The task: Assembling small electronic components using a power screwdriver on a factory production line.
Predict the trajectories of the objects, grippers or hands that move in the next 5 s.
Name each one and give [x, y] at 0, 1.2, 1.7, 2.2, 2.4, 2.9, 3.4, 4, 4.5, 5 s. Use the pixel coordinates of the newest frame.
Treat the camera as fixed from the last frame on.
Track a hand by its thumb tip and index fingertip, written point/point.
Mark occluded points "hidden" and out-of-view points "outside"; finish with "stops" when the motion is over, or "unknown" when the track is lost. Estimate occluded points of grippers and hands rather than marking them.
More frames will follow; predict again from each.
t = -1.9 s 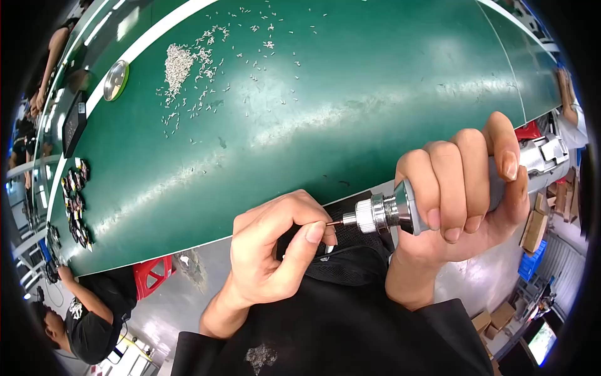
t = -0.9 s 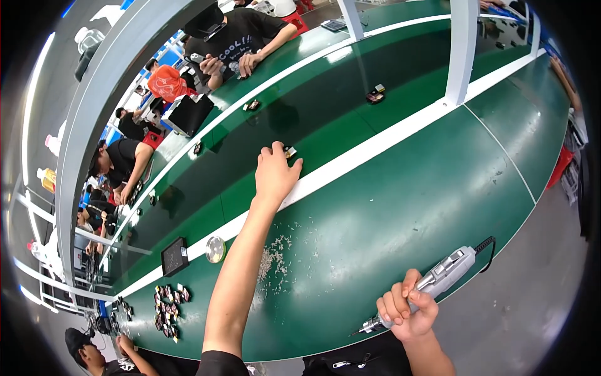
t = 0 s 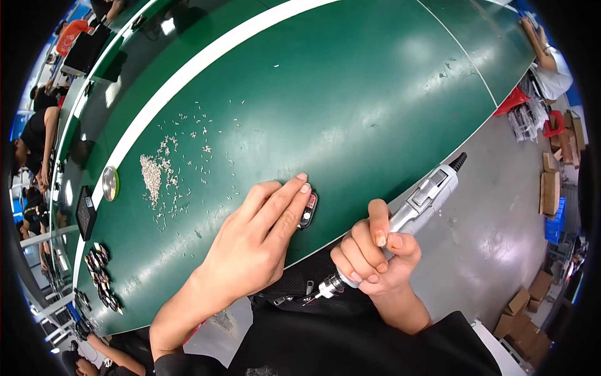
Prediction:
silver electric screwdriver: [394, 230] [415, 239] [382, 203] [370, 204] [352, 221] [391, 254] [384, 203] [368, 209] [372, 211] [339, 284]
small black electronic module: [306, 207] [317, 234] [321, 230] [320, 228] [321, 231] [316, 239] [109, 270] stops
left hand: [283, 227]/[306, 191] [290, 256]/[296, 230] [290, 250]/[299, 230] [292, 250]/[298, 231] [294, 252]/[299, 235] [295, 260]/[301, 240] [151, 268]/[120, 255] [187, 268]/[181, 253] [190, 268]/[190, 271] [247, 299]/[263, 302]
right hand: [392, 237]/[384, 242] [439, 219]/[413, 220] [418, 178]/[390, 185] [404, 181]/[383, 191] [357, 224]/[359, 218] [370, 323]/[369, 287] [403, 195]/[397, 194] [390, 191]/[383, 196] [385, 189]/[375, 199] [406, 278]/[376, 273]

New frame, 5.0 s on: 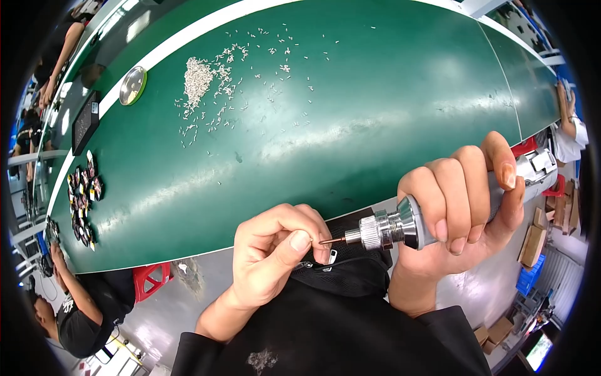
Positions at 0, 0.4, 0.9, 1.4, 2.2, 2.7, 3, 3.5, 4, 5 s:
silver electric screwdriver: [460, 205] [453, 201] [454, 195] [446, 161] [445, 161] [447, 170] [446, 191] [425, 203] [416, 206] [499, 160]
small black electronic module: hidden hidden hidden outside outside [363, 109] [370, 166] [372, 165] [383, 174] [374, 178]
left hand: [303, 237]/[318, 246] [312, 240]/[324, 249] [331, 227]/[333, 227] [202, 37]/[206, 29] outside [309, 147]/[365, 122] [327, 187]/[360, 159] [341, 185]/[356, 160] [354, 192]/[367, 171] [343, 205]/[356, 179]
right hand: [523, 190]/[506, 184] [516, 186]/[503, 179] [508, 176]/[494, 171] [452, 146]/[444, 149] [428, 160]/[424, 158] [428, 167]/[429, 166] [431, 186]/[425, 190] [399, 206]/[397, 211] [388, 205]/[384, 215] [509, 156]/[489, 150]

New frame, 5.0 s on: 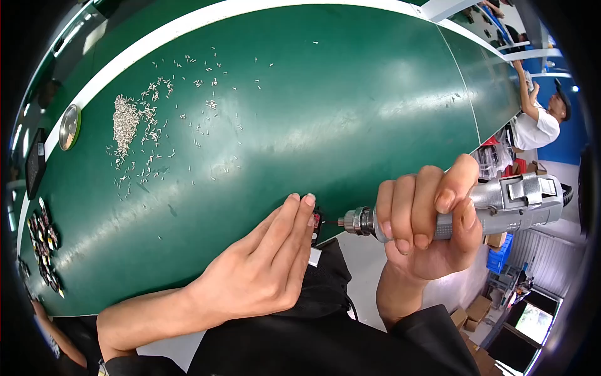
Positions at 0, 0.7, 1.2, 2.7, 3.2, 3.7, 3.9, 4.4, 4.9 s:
silver electric screwdriver: [460, 212] [448, 216] [448, 237] [398, 197] [412, 252] [411, 275] [421, 282] [401, 229] [394, 191]
small black electronic module: [316, 224] [316, 224] [308, 223] [49, 211] stops
left hand: [287, 247]/[298, 219] [287, 245]/[299, 221] [282, 242]/[300, 215] [161, 239]/[159, 235] [225, 281]/[233, 280] [255, 300]/[268, 300] [266, 289]/[270, 290] [278, 276]/[278, 260] [159, 40]/[160, 20]
right hand: [472, 209]/[449, 199] [444, 212]/[426, 211] [376, 276]/[389, 255] [414, 180]/[406, 183] [469, 225]/[453, 223] [486, 266]/[473, 252] [486, 278]/[475, 261] [454, 200]/[444, 200] [398, 179]/[388, 181]

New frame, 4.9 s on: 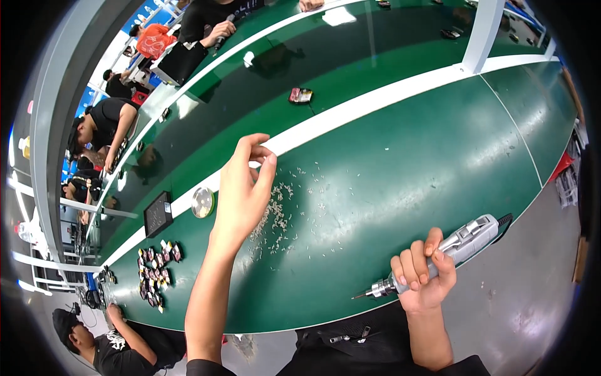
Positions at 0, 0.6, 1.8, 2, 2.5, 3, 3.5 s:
silver electric screwdriver: [437, 258] [439, 252] [407, 302] [406, 298] [424, 283] [407, 279] [400, 290]
small black electronic module: [300, 95] [287, 98] [356, 295] [353, 293] [354, 295] [350, 292] [349, 297]
left hand: [270, 158]/[265, 141] [290, 111]/[288, 86] [347, 297]/[352, 284] [345, 302]/[350, 285] [342, 307]/[351, 287] stops
right hand: [440, 249]/[432, 252] [430, 254]/[425, 253] [381, 305]/[375, 305] [388, 302]/[382, 302] [458, 269]/[428, 275] [434, 269]/[415, 274] [375, 298]/[386, 289]

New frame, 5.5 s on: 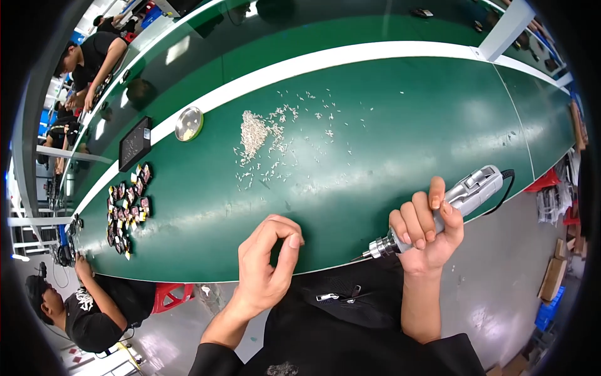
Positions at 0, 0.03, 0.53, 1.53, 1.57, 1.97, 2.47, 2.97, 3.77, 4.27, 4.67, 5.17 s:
silver electric screwdriver: [439, 214] [442, 217] [442, 245] [461, 233] [466, 231] [479, 201] [481, 196] [481, 201] [461, 233] [423, 252] [412, 256] [419, 250]
small black electronic module: [423, 13] [423, 13] [423, 13] [423, 13] [423, 13] [423, 13] [394, 12] [395, 19] [359, 226] [359, 222] [368, 233] [367, 233]
left hand: [294, 235]/[294, 241] [302, 240]/[302, 244] [333, 270]/[341, 271] [367, 264]/[360, 239] [361, 261]/[349, 222] [355, 88]/[340, 104] [390, 21]/[375, 6] [384, 25]/[390, 10] [335, 243]/[352, 219] [339, 227]/[352, 211] [348, 243]/[357, 224] [346, 249]/[357, 230]
right hand: [446, 201]/[439, 205] [450, 202]/[442, 206] [490, 230]/[477, 226] [502, 219]/[493, 217] [504, 217]/[496, 215] [482, 192]/[477, 192] [478, 194]/[471, 192] [478, 198]/[471, 197] [480, 218]/[475, 220] [420, 250]/[413, 253] [389, 256]/[386, 255] [410, 257]/[406, 254]

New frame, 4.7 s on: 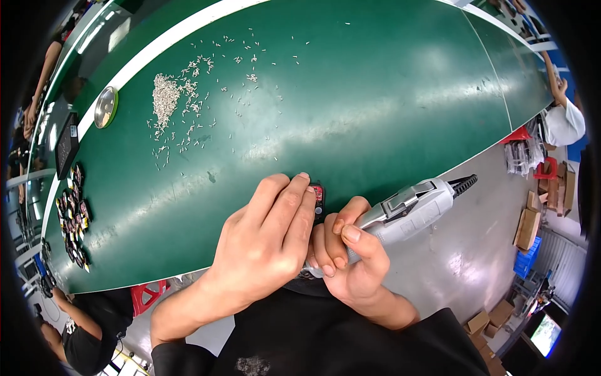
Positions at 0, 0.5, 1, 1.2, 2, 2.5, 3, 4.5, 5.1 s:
silver electric screwdriver: [380, 226] [390, 219] [437, 179] [425, 166] [406, 166] [410, 165] [426, 176] [433, 180] [434, 181]
small black electronic module: [316, 202] [313, 200] [313, 204] [312, 201] [308, 200] [308, 205] [308, 207] [79, 207] [79, 207]
left hand: [295, 214]/[303, 190] [295, 222]/[304, 197] [289, 235]/[301, 200] [290, 235]/[300, 200] [288, 233]/[302, 201] [291, 236]/[303, 201] [290, 230]/[300, 203] [160, 172]/[156, 164] [154, 162]/[151, 159]
right hand: [349, 228]/[345, 227] [378, 230]/[372, 227] [498, 150]/[453, 159] [482, 133]/[442, 144] [454, 142]/[423, 153] [426, 142]/[395, 154] [346, 205]/[358, 185] [438, 188]/[429, 188] [438, 184]/[429, 185]

